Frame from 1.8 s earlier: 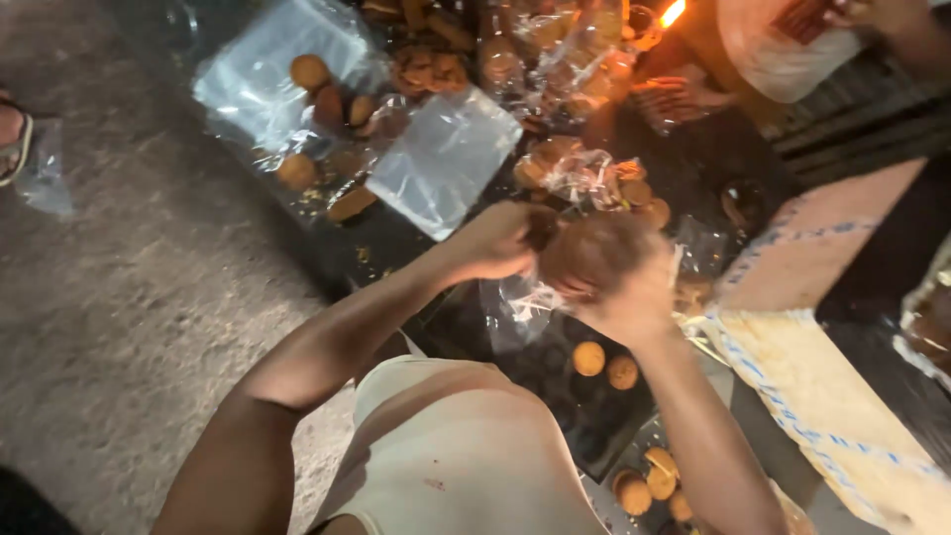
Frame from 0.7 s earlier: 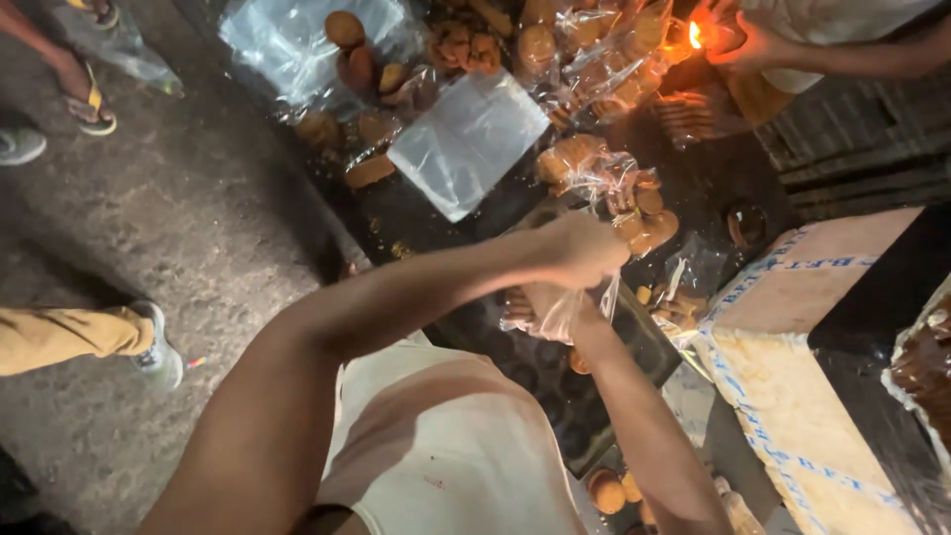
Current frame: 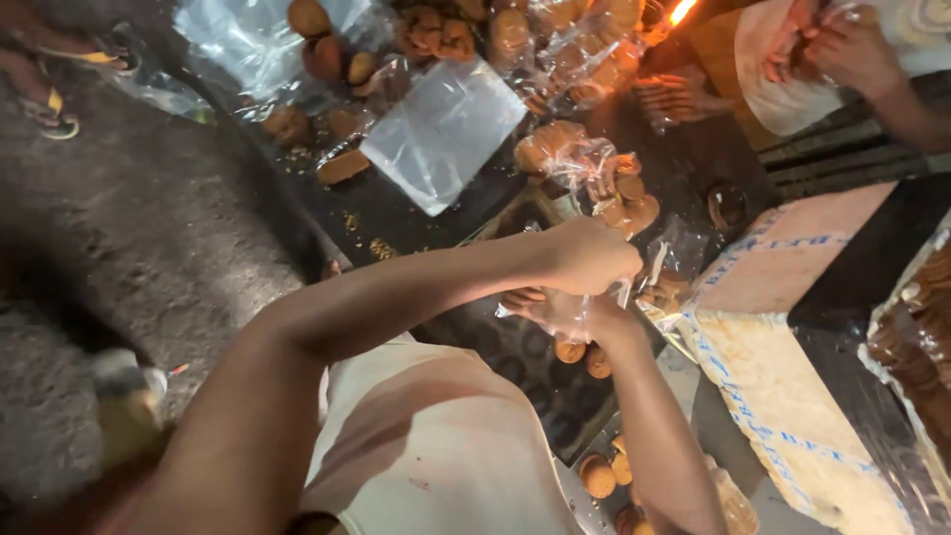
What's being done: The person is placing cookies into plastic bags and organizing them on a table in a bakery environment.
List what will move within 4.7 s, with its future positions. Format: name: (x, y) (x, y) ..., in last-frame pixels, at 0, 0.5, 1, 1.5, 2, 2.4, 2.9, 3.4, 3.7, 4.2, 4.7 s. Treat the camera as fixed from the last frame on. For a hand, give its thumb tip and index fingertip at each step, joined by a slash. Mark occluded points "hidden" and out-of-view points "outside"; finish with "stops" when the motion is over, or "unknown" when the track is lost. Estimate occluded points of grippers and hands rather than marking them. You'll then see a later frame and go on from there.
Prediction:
clear plastic cookie bag: (562, 305) (593, 315) (561, 302) (580, 311) (588, 317) (579, 298) (578, 290) (579, 290) (576, 295) (582, 295) (579, 305)
stack of round brown cookies: (532, 303) (574, 318) (559, 299) (580, 308) (589, 319) (576, 293) (573, 284) (582, 295) (580, 305) (585, 305) (573, 296)
stack of round golden cookies: (596, 476) (596, 476) (596, 476) (591, 481) (589, 478) (588, 477) (572, 468) (547, 386) (600, 462) (621, 525) (569, 394)
single round cookie: (599, 363) (599, 363) (561, 344) hidden hidden hidden hidden hidden hidden hidden hidden
left hand: (606, 276)/(620, 277) (595, 284)/(598, 281) (570, 263)/(571, 260) (591, 275)/(587, 271) (600, 277)/(598, 272) (590, 260)/(589, 254) (591, 251)/(588, 250) (592, 253)/(588, 247) (592, 255)/(586, 250) (588, 258)/(586, 251) (591, 264)/(590, 261)
right hand: (521, 311)/(513, 293) (617, 347)/(640, 331) (534, 350)/(565, 340) (577, 477)/(608, 494) (577, 469)/(609, 489) (595, 488)/(607, 490) (569, 469)/(592, 473) (525, 395)/(573, 388) (589, 468)/(612, 465) (618, 526)/(633, 534) (547, 408)/(592, 398)

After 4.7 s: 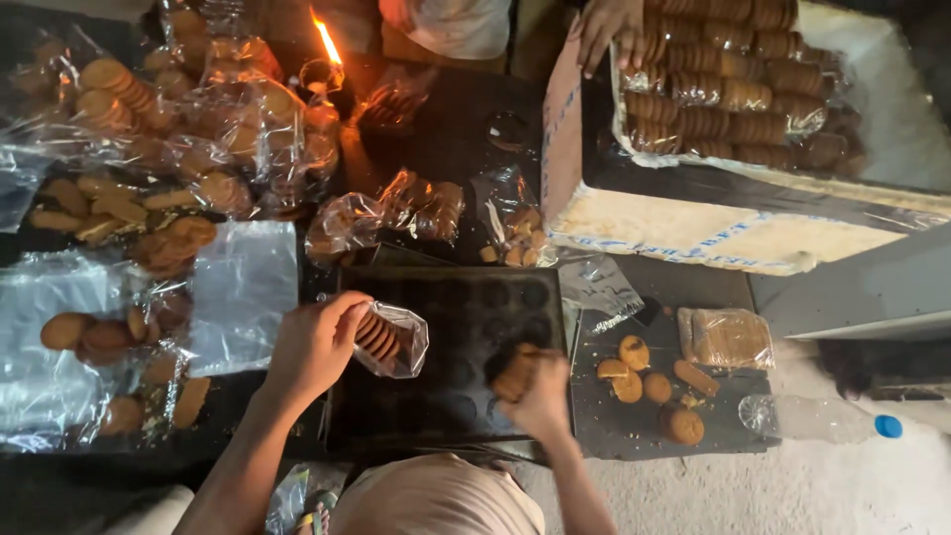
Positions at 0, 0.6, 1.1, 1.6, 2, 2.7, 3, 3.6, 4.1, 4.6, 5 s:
clear plastic cookie bag: (389, 339) (371, 349) (377, 337) (384, 328) (400, 315) (465, 297) (464, 278) (464, 290) (490, 312) (485, 345) (483, 218)
stack of round brown cookies: (377, 337) (360, 347) (365, 336) (371, 327) (376, 337) (422, 314) (427, 292) (430, 302) (450, 326) (464, 360) (477, 232)
stack of round golden cookies: (514, 374) (475, 382) (466, 384) (466, 386) (550, 271) (473, 301) (466, 279) (455, 295) (474, 319) (489, 352) (486, 208)
left hand: (363, 305)/(364, 301) (345, 313)/(347, 310) (349, 304)/(353, 301) (359, 295)/(362, 291) (391, 261)/(391, 261) (469, 226)/(477, 217) (481, 201)/(486, 198) (488, 203)/(498, 197) (488, 255)/(497, 236) (475, 303)/(481, 281) (344, 345)/(342, 338)
right hand: (506, 403)/(531, 361) (467, 398)/(487, 356) (459, 414)/(476, 360) (458, 412)/(476, 361) (507, 305)/(570, 256) (488, 309)/(464, 277) (441, 305)/(427, 292) (440, 317)/(410, 298) (520, 321)/(514, 277) (491, 311)/(490, 307) (486, 176)/(496, 187)

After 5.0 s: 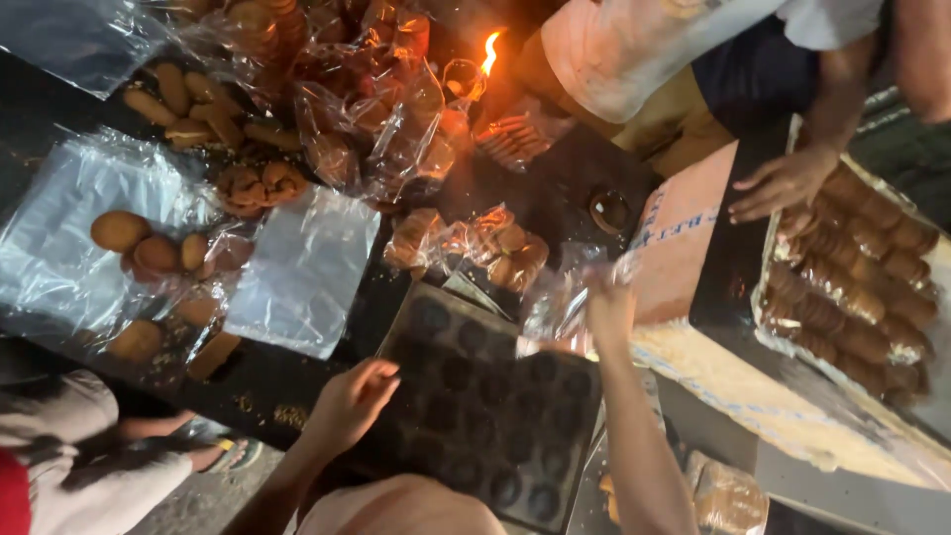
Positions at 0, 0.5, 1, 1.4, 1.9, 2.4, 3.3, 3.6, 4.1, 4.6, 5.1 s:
clear plastic cookie bag: (562, 302) (563, 196) stops
stack of round brown cookies: (550, 312) (560, 207) stops
stack of round golden cookies: (569, 294) (567, 182) stops
left hand: (394, 383)/(391, 371) (367, 401)/(362, 394) (400, 393)/(392, 388) (431, 437)/(435, 427) (382, 415)/(346, 381) (375, 416)/(348, 386) (369, 416)/(343, 386) (372, 419)/(345, 387) (371, 423)/(346, 391) (369, 420)/(344, 390) (378, 405)/(349, 389)
right hand: (590, 272)/(591, 282) (545, 228)/(552, 212) (559, 389)/(572, 377) (556, 470)/(593, 456) (554, 467)/(592, 453) (552, 466)/(592, 451) (551, 467)/(592, 450) (553, 469)/(594, 453) (548, 499)/(583, 478) (549, 504)/(579, 486) (549, 481)/(590, 473)

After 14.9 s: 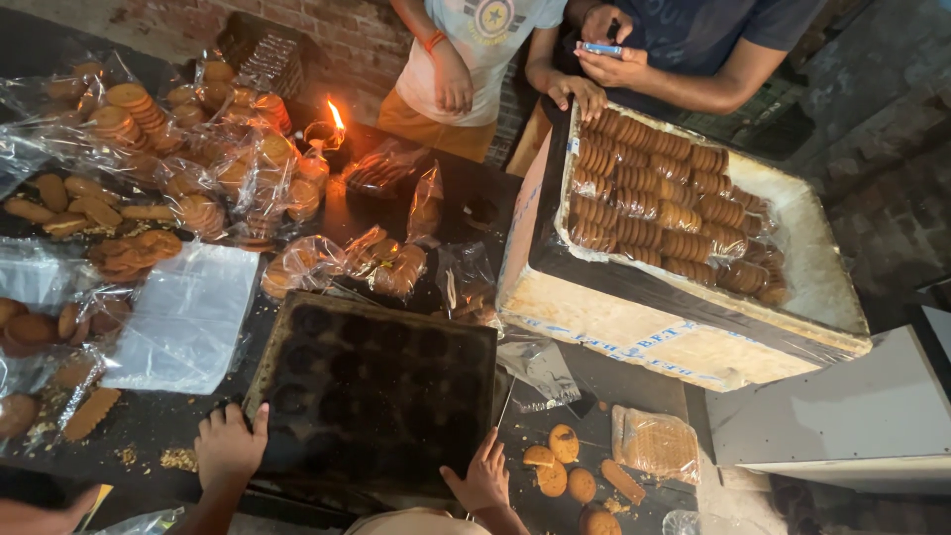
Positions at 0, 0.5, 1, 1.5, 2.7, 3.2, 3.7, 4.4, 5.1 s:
left hand: (266, 406)/(235, 416) (265, 407)/(235, 415) (265, 407)/(235, 417) (265, 406)/(236, 416) (264, 405)/(235, 413) (264, 405)/(236, 414) (263, 405)/(233, 411) (262, 404)/(229, 403) (259, 417)/(226, 392)
right hand: (442, 471)/(500, 429) (442, 471)/(500, 429) (442, 471)/(499, 429) (443, 471)/(499, 429) (442, 470)/(499, 428) (442, 470)/(499, 429) (442, 471)/(499, 429) (454, 460)/(500, 429) (510, 480)/(528, 462)

